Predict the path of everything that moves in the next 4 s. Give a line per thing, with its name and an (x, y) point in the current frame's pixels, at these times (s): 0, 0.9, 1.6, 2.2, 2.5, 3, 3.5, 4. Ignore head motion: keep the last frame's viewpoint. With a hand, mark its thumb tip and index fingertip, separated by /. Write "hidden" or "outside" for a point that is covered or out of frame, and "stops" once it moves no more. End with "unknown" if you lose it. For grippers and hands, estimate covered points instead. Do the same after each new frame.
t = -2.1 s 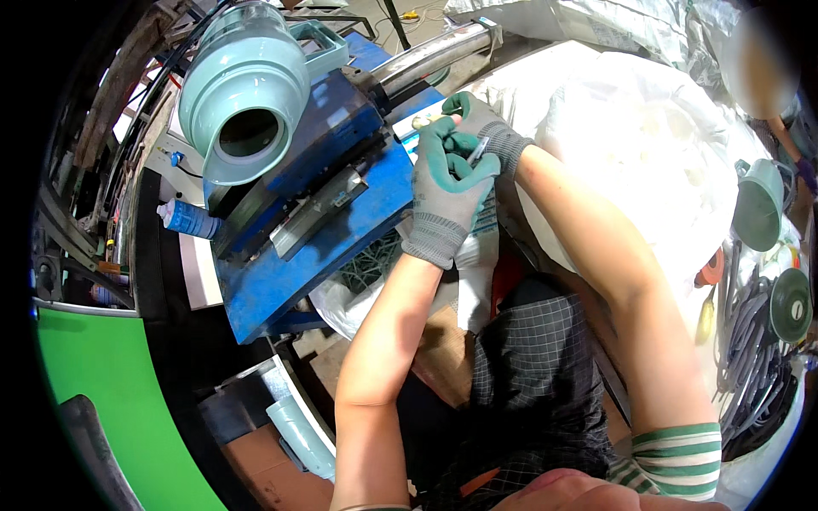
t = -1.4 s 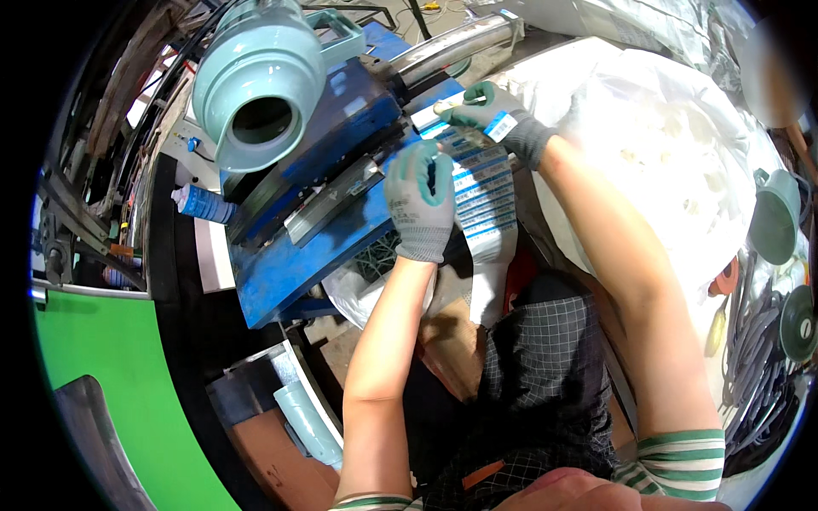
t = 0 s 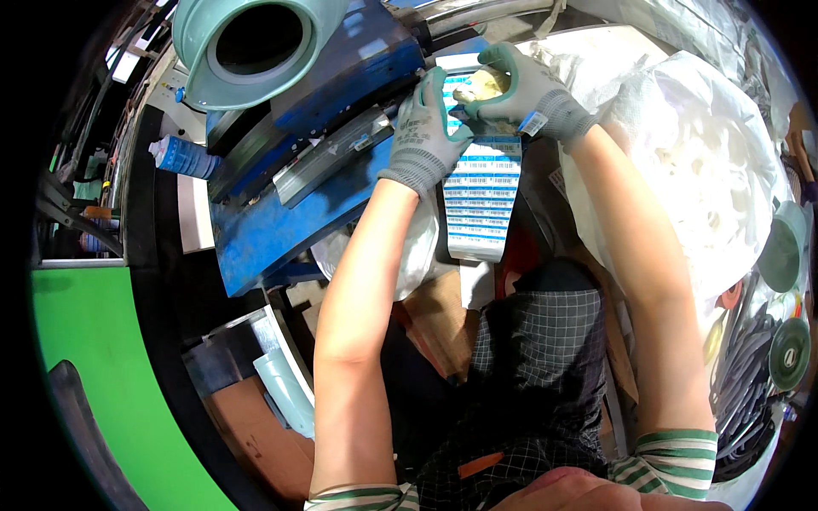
mint green thermos shell: (286, 391) (286, 391) (303, 382) (262, 409) (409, 442) (405, 385) (421, 408) (417, 409)
small yellowish block: (483, 87) (481, 106) (492, 99) stops
blue and white barcode sticker: (533, 123) hidden (521, 377) (521, 417) (518, 432) (501, 463) (372, 376) (380, 367)
left hand: (469, 130)/(438, 71) (322, 350)/(314, 337) (286, 402)/(297, 394) (296, 463)/(288, 463) (467, 475)/(442, 477) (481, 463)/(465, 465) (366, 384)/(364, 375) (378, 374)/(371, 367)
right hand: (471, 110)/(486, 57) (442, 144)/(436, 98) (440, 349)/(441, 333) (427, 383)/(419, 354) (425, 418)/(422, 344) (424, 396)/(442, 322) (437, 415)/(449, 350) (435, 419)/(443, 359)

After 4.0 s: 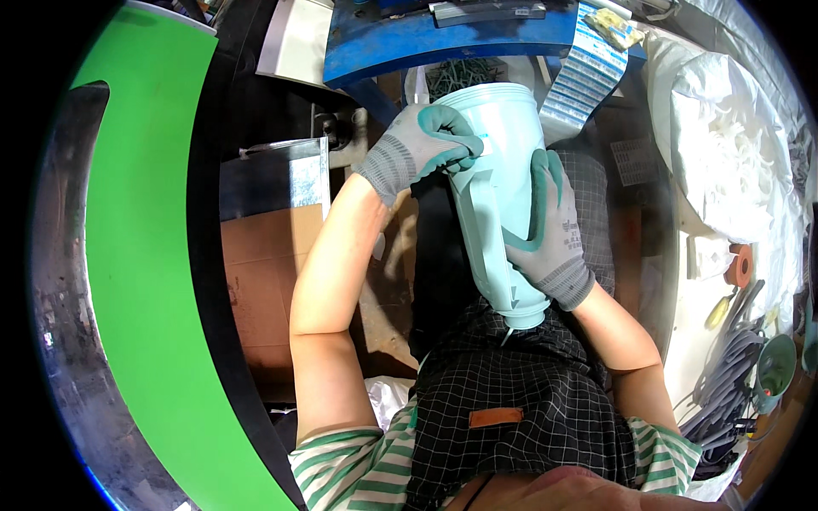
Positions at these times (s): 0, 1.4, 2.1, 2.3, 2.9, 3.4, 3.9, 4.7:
mint green thermos shell: (498, 198) (510, 202) (523, 245) (509, 234) (519, 241) (500, 164) (551, 216) (554, 245)
blue and white barcode sticker: (483, 144) (497, 133) hidden hidden hidden hidden hidden hidden
mint green plastic sprue: (507, 336) (509, 337) (514, 233) (518, 270) (512, 284) (507, 199) hidden hidden
left hand: (480, 147)/(471, 145) (494, 297)/(511, 280) (524, 267)/(515, 194) (522, 272)/(526, 234) (533, 298)/(531, 270) (528, 235)/(502, 172) (542, 292)/(532, 201) (551, 297)/(544, 224)
right hand: (496, 235)/(540, 158) (531, 200)/(552, 149) (511, 280)/(535, 194) (493, 263)/(516, 199) (502, 275)/(515, 220) (494, 211)/(504, 140) (549, 275)/(564, 203) (721, 166)/(718, 160)

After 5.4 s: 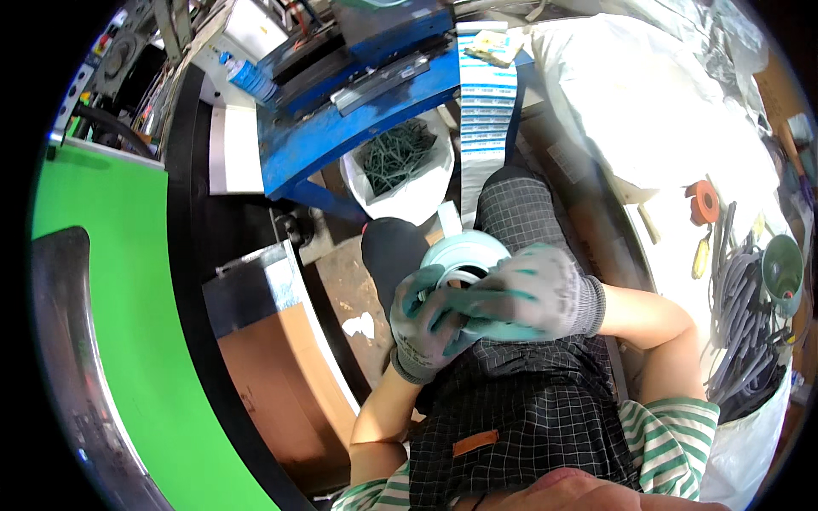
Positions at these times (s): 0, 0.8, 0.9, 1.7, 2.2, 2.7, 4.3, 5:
mint green thermos shell: (465, 271) (458, 260) (456, 261) (524, 261) (516, 277) (510, 289) (427, 221) (652, 102)
blue and white barcode sticker: hidden hidden hidden hidden (434, 261) (425, 289) (354, 181) hidden
left hand: (475, 316)/(463, 303) (464, 303)/(440, 259) (455, 300)/(444, 263) (511, 281)/(495, 240) (512, 132)/(502, 104) (481, 81)/(472, 74) (514, 318)/(483, 300) (435, 27)/outside
right hand: (485, 319)/(466, 293) (478, 311)/(468, 298) (479, 313)/(473, 298) (567, 307)/(587, 255) (602, 341)/(603, 263) (597, 352)/(593, 274) (497, 294)/(522, 214) (679, 241)/(655, 195)

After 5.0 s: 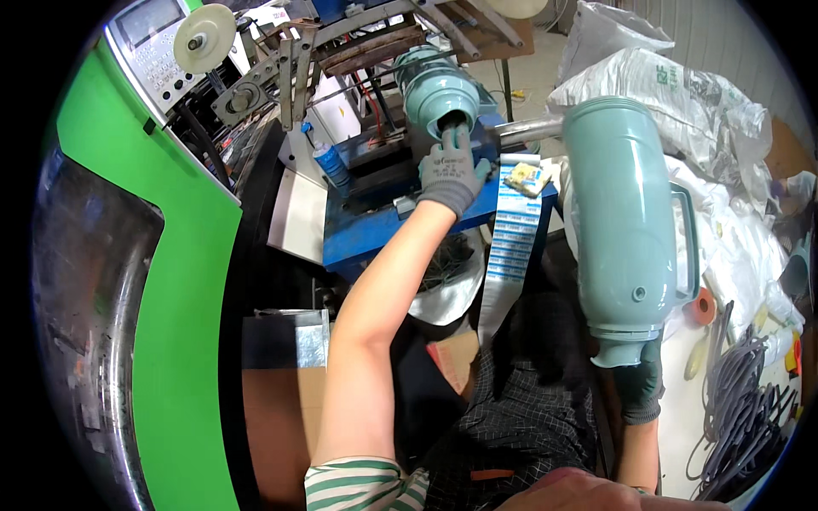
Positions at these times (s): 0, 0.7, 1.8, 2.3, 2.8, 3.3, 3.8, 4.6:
mint green thermos shell: (436, 92) (444, 377) (470, 378) (485, 383) (505, 383) (509, 384) (504, 380) (543, 390)
mint green thermos shell: (624, 227) (458, 131) (439, 94) (359, 134) stops
blue and white barcode sticker: hidden hidden (458, 167) (614, 339) (705, 424) (719, 410) (715, 394) (639, 398)
left hand: (484, 165)/(459, 127) (445, 393)/(416, 390) (480, 405)/(456, 401) (486, 414)/(472, 405) (502, 423)/(504, 406) (507, 422)/(509, 407) (495, 426)/(491, 415) (453, 358)/(433, 323)
right hand: (654, 336)/(639, 303) (489, 207)/(504, 154) (443, 147)/(443, 98) (587, 287)/(610, 243) (720, 404)/(735, 402) (736, 380)/(740, 372) (715, 367)/(722, 363) (605, 350)/(615, 327)

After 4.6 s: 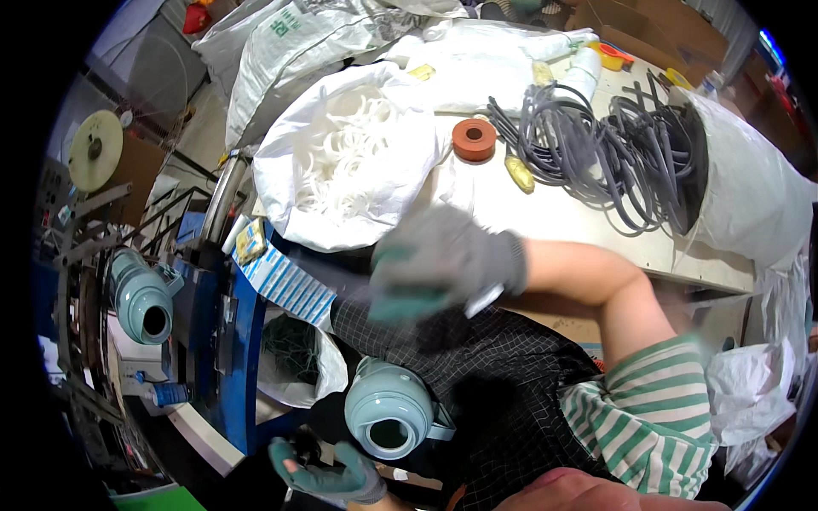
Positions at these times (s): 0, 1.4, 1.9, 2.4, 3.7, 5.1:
mint green thermos shell: (389, 409) (386, 417) (359, 433) (388, 443) (338, 209) hidden
gray curved carrying handle: (326, 271) (263, 357) (247, 348) (281, 371) hidden hidden
left hand: (329, 446)/(284, 448) (320, 404)/(338, 398) (318, 416)/(308, 401) (310, 490)/(278, 483) (280, 468)/(255, 450) outside
right hand: (397, 316)/(379, 291) (414, 415)/(376, 387) (359, 392)/(335, 354) (331, 365)/(301, 342) (493, 165)/(472, 140) (343, 237)/(327, 223)

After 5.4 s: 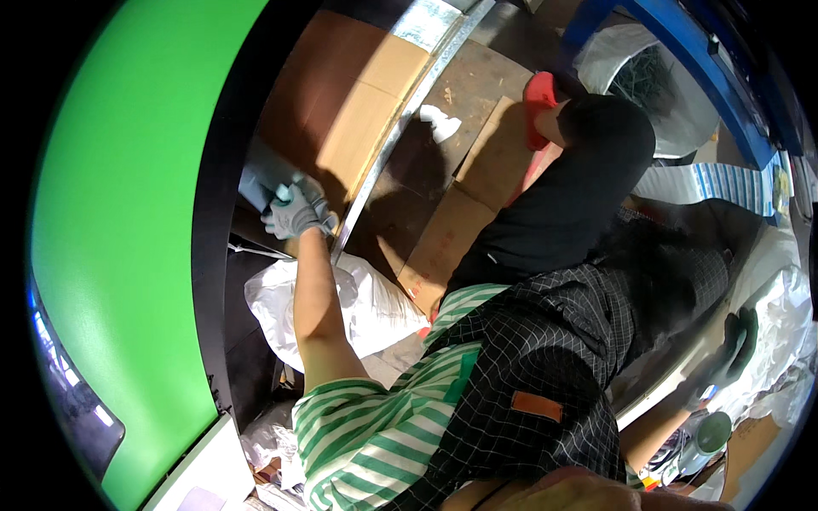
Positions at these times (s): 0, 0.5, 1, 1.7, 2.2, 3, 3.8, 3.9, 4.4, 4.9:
mint green thermos shell: (271, 179) (717, 204) (702, 275) (718, 293) (762, 305) (771, 346) (764, 377) (766, 381) (745, 323) (721, 261)
blue and white barcode sticker: hidden hidden (658, 378) (640, 345) (682, 322) (659, 310) (728, 348) (732, 328) (721, 336) (679, 347)
white plastic ring: hidden hidden hidden hidden hidden hidden hidden hidden (708, 271) (667, 261)
mint green plastic sprue: hidden hidden (661, 285) (604, 280) hidden hidden hidden hidden hidden hidden
left hand: (295, 183)/(279, 204) (653, 249)/(680, 181) (658, 313)/(694, 274) (642, 318)/(658, 294) (651, 281)/(707, 266) (653, 318)/(679, 295) (645, 266)/(696, 230) (649, 262)/(690, 221) (659, 276)/(704, 249) (651, 269)/(675, 245)
right hand: (742, 334)/(750, 314) (687, 260)/(658, 224) (643, 307)/(710, 282) (634, 276)/(675, 243) (660, 260)/(709, 218) (663, 244)/(692, 208) (756, 322)/(756, 327) (750, 308)/(751, 312) (728, 271)/(720, 250) (672, 285)/(683, 271)

